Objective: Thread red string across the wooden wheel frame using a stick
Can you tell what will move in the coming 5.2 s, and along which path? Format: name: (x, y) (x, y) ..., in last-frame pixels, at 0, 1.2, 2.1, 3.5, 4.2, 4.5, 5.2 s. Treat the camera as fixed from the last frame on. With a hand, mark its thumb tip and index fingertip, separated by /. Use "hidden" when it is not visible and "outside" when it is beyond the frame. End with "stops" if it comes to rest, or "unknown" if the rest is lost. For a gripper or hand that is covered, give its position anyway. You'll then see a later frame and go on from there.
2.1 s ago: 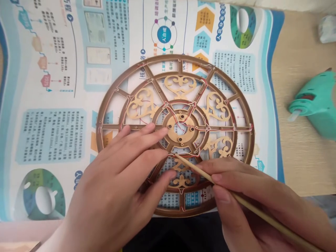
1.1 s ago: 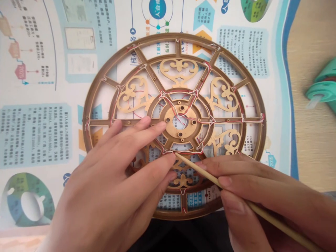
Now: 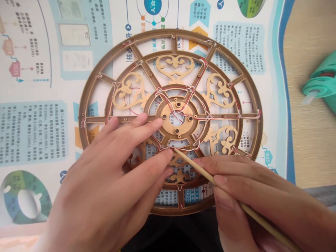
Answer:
thin wooden stick: (236, 201) (255, 196) hidden (276, 204) (265, 206) (266, 204) (273, 207)
right hand: (212, 190)/(209, 185) (224, 174)/(219, 176) (194, 165)/(195, 153) (230, 175)/(235, 181) (223, 181)/(236, 194) (224, 180)/(226, 184) (230, 183)/(227, 188)

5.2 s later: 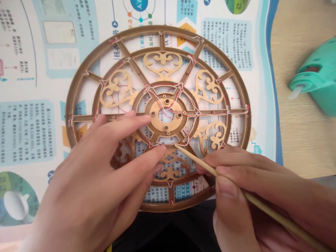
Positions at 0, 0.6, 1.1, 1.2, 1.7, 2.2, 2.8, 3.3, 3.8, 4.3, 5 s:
thin wooden stick: (249, 196) (249, 199) (250, 198) (250, 198) (252, 198) (257, 198) (223, 191) hidden hidden hidden (230, 194)
left hand: (146, 165)/(163, 152) (145, 165)/(162, 153) (145, 164)/(162, 153) (145, 164)/(162, 152) (145, 166)/(162, 154) (144, 166)/(161, 154) (147, 168)/(153, 160) (149, 166)/(154, 154) (155, 173)/(142, 163) (150, 172)/(150, 161) (146, 160)/(155, 152)
right hand: (213, 175)/(209, 181) (210, 174)/(210, 181) (216, 173)/(215, 180) (211, 173)/(211, 179) (214, 173)/(214, 181) (219, 171)/(216, 178) (194, 167)/(195, 172) (200, 170)/(196, 182) unknown

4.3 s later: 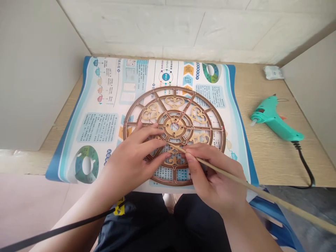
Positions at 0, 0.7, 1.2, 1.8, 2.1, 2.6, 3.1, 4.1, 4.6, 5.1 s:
thin wooden stick: (247, 185) (205, 163) (204, 152) (246, 170) (238, 172) (243, 170) (247, 163) (222, 158) (207, 149) (209, 145)
left hand: (166, 150)/(167, 145) (164, 146)/(168, 143) (165, 147)/(169, 142) (166, 148)/(164, 142) (164, 151)/(159, 140) (167, 155)/(161, 144) (168, 154)/(165, 142) (164, 147)/(167, 140) (163, 146)/(166, 143) (163, 147)/(165, 143)
right hand: (187, 156)/(186, 157) (193, 160)/(185, 152) (191, 149)/(187, 148) (186, 151)/(185, 151) (185, 152)/(181, 155) (185, 154)/(182, 159) (190, 150)/(187, 155) (189, 152)/(187, 148) (191, 139)/(186, 146) (191, 140)/(186, 145)

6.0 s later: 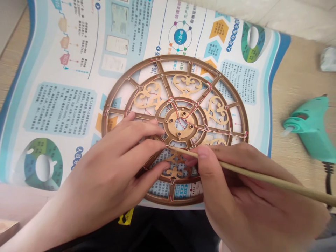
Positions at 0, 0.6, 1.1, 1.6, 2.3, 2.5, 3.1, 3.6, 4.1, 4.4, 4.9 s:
thin wooden stick: (252, 176) (252, 179) (243, 200) (244, 182) (243, 173) (245, 178) (259, 184) (294, 192) (269, 206) (288, 216) (294, 215)
left hand: (161, 158)/(166, 149) (162, 158)/(166, 148) (161, 158)/(163, 156) (161, 158)/(162, 155) (161, 157)/(160, 156) (163, 159)/(161, 156) (159, 156)/(163, 155) (160, 160)/(164, 152) (157, 163)/(182, 158) (166, 164)/(185, 159) (167, 164)/(191, 155)
right hand: (197, 147)/(195, 163) (199, 155)/(192, 155) (198, 163)/(187, 162) (205, 157)/(193, 159) (214, 155)/(205, 156) (207, 159)/(197, 157) (214, 161)/(206, 157) (247, 165)/(235, 164) (220, 178)/(215, 173) (224, 176)/(218, 173) (232, 178)/(225, 173)

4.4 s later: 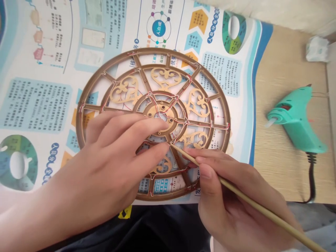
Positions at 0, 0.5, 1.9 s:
thin wooden stick: (247, 200) (251, 198) (247, 184)
left hand: (140, 156)/(161, 151) (140, 156)/(168, 146) (146, 159)/(167, 149)
right hand: (197, 166)/(188, 162) (202, 166)/(194, 162) (197, 161)/(191, 156)

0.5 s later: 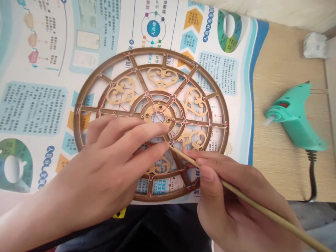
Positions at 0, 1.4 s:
thin wooden stick: (247, 200) (242, 185)
left hand: (136, 158)/(164, 147) (142, 161)/(163, 150)
right hand: (198, 167)/(190, 162) (193, 162)/(186, 157)

